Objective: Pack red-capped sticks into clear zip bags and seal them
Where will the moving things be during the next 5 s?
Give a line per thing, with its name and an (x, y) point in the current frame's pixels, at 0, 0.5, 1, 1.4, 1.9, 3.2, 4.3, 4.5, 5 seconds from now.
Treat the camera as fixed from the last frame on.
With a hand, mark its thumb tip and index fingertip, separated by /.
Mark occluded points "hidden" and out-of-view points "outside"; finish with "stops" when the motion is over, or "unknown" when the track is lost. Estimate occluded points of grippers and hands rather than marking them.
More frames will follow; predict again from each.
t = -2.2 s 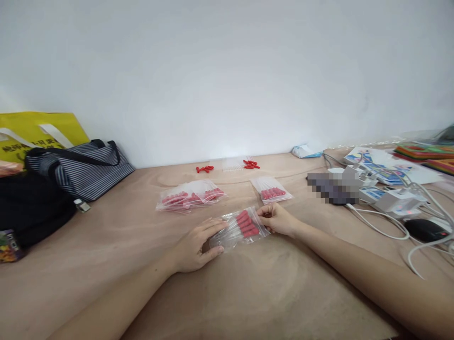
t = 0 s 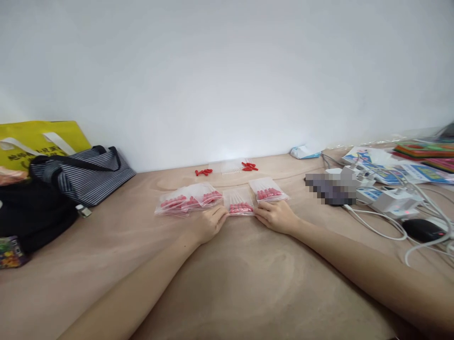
clear zip bag of red-capped sticks: (238, 202) (239, 204) (237, 203) (236, 200) (234, 200) (236, 202) (240, 190) stops
clear zip bag of red-capped sticks: (267, 190) (267, 190) (267, 190) (267, 190) (267, 190) (267, 190) (267, 192) (265, 199) (238, 221)
left hand: (227, 215)/(229, 218) (228, 218)/(230, 218) (228, 216)/(228, 218) (228, 216)/(230, 215) (225, 214)/(228, 213) (227, 215)/(230, 216) (261, 201)/(262, 203) (258, 214)/(258, 215) (229, 239)/(232, 239)
right hand: (257, 214)/(257, 216) (258, 213)/(258, 215) (249, 214)/(250, 214) (234, 214)/(237, 217) (237, 213)/(239, 214) (253, 208)/(254, 210) (285, 198)/(281, 198) (284, 210)/(281, 211) (257, 229)/(257, 230)

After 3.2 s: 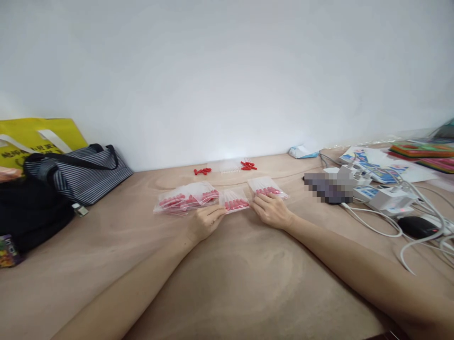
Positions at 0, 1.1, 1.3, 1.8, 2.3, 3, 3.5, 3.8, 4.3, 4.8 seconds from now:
clear zip bag of red-capped sticks: (234, 199) (239, 188) stops
clear zip bag of red-capped sticks: (266, 187) (266, 190) (263, 197) (236, 217) (236, 213) (235, 210) stops
left hand: (225, 213)/(228, 214) (259, 200)/(260, 201) (257, 212)/(257, 214) (227, 237)/(230, 237) (225, 231)/(229, 231) (223, 225)/(227, 224) (225, 224)/(231, 224) (221, 221)/(226, 220) (233, 220)/(237, 221) (232, 221)/(237, 222)
right hand: (252, 206)/(253, 208) (283, 196)/(279, 197) (282, 208)/(279, 209) (256, 226)/(256, 228) (252, 222)/(256, 224) (248, 220)/(248, 222) (239, 220)/(238, 221) (249, 217)/(247, 219) (241, 220)/(240, 221) (246, 219)/(246, 223)

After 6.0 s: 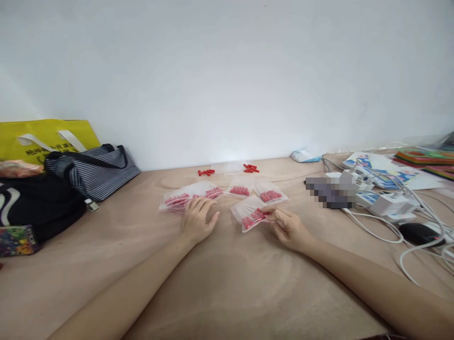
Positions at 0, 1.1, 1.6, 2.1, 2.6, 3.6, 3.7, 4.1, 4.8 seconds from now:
clear zip bag of red-capped sticks: (249, 213) (251, 184) stops
clear zip bag of red-capped sticks: (269, 192) (268, 192) (278, 214) (240, 219) (240, 219) (238, 213) stops
left hand: (216, 212)/(216, 206) (240, 197)/(242, 188) (245, 196)/(247, 185) (229, 243)/(233, 230) (230, 233)/(232, 237) (243, 228)/(246, 228) (242, 228)/(245, 229) (248, 228)/(248, 226) (234, 229)/(237, 227)
right hand: (272, 222)/(268, 225) (271, 193)/(278, 186) (279, 214)/(276, 205) (250, 215)/(251, 206) (259, 232)/(255, 232) (257, 226)/(255, 225) (258, 227)/(255, 226) (255, 224)/(257, 225) (258, 220)/(257, 221)

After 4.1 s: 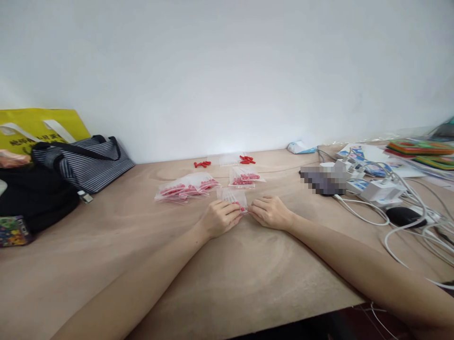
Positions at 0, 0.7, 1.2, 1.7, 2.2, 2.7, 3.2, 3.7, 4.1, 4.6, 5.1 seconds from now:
clear zip bag of red-capped sticks: (233, 200) (235, 200) (237, 198) (237, 197) (234, 196) (234, 197) (238, 202) (255, 175) (260, 170) (264, 171) (264, 171)
clear zip bag of red-capped sticks: (205, 181) (205, 181) (205, 181) (205, 181) (205, 181) (205, 181) (205, 181) (205, 181) (204, 179) (214, 200) (242, 204)
left hand: (242, 216)/(243, 214) (229, 216)/(232, 215) (228, 212)/(232, 212) (229, 211)/(234, 211) (231, 209)/(236, 210) (227, 211)/(231, 214) (230, 217)/(227, 221) (207, 191)/(205, 183) (205, 187)/(206, 185) (211, 213)/(218, 209) (239, 220)/(246, 209)
right hand: (250, 212)/(252, 213) (253, 208)/(252, 209) (251, 207)/(251, 210) (248, 208)/(247, 209) (238, 209)/(237, 210) (247, 203)/(249, 206) (247, 212)/(246, 206) (267, 179)/(270, 184) (272, 172)/(274, 175) (268, 193)/(265, 190) (256, 227)/(255, 216)

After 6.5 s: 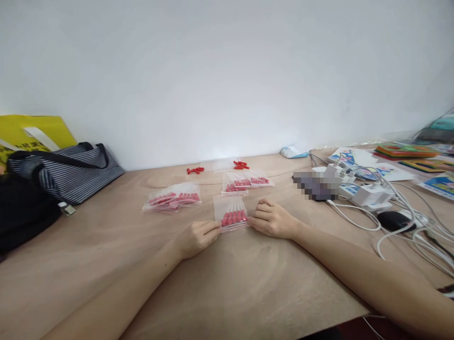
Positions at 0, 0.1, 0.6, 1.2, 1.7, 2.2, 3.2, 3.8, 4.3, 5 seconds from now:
clear zip bag of red-capped sticks: (231, 212) (231, 213) (230, 211) (232, 209) (231, 208) (230, 206) (230, 211) (221, 222) (219, 182) (217, 184)
left hand: (218, 232)/(223, 234) (218, 231)/(222, 232) (218, 227)/(220, 228) (229, 222)/(232, 222) (241, 222)/(243, 223) (240, 221)/(241, 223) (220, 227)/(214, 229) (226, 228)/(225, 221) (219, 182)/(216, 177) (171, 206)/(169, 194)
right hand: (252, 224)/(250, 226) (252, 221)/(250, 224) (251, 220)/(253, 224) (250, 218)/(255, 223) (248, 219)/(252, 223) (245, 219)/(249, 225) (248, 218)/(250, 223) (242, 232)/(244, 235) stops

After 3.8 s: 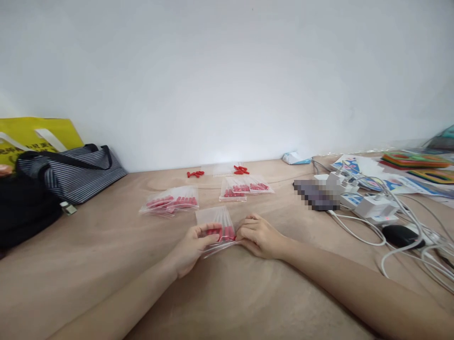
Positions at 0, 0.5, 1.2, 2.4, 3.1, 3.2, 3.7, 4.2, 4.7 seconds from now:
clear zip bag of red-capped sticks: (216, 230) (217, 187) stops
clear zip bag of red-capped sticks: (160, 200) (160, 200) (162, 202) (189, 193) (227, 216) (226, 216) (224, 216) (221, 212) (221, 212)
left hand: (221, 236)/(221, 228) (218, 187)/(216, 182) (169, 211)/(167, 198) (185, 208)/(195, 199) (226, 234)/(234, 225) (219, 232)/(227, 227) (214, 231)/(216, 234) (233, 229)/(235, 229) (234, 230)/(233, 232)
right hand: (237, 241)/(240, 244) (239, 240)/(238, 240) (239, 239)/(240, 240) (241, 236)/(240, 234) (244, 228)/(245, 234) (244, 228)/(245, 233) (247, 227)/(247, 234) (240, 226)/(244, 234) (241, 226)/(244, 234)

